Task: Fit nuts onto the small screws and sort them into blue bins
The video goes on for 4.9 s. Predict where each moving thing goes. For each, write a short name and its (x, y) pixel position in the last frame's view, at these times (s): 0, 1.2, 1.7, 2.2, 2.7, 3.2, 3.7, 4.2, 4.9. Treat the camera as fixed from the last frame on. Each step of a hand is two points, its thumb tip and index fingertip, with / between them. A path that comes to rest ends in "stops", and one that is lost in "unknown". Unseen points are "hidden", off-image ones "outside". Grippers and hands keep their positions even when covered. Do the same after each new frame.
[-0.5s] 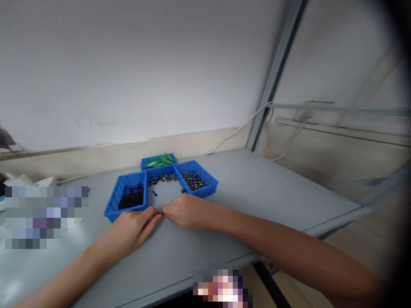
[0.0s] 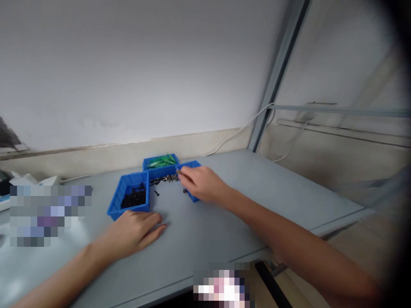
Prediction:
small black screw: (157, 193) hidden hidden (158, 212) (159, 214) (162, 217) stops
left hand: (162, 229)/(157, 232) (164, 233)/(155, 241) (162, 222)/(157, 223) (157, 216)/(155, 217) (159, 220)/(156, 219) (160, 224)/(160, 220) (159, 222)/(156, 222) (161, 224)/(162, 224) (160, 222)/(160, 222)
right hand: (181, 178)/(184, 183) (165, 208)/(163, 211) (166, 214)/(162, 218) (167, 211)/(164, 213) (165, 213)/(167, 214) (167, 217)/(169, 219) (166, 217)/(170, 216) (166, 217)/(168, 219) (167, 217)/(170, 215)

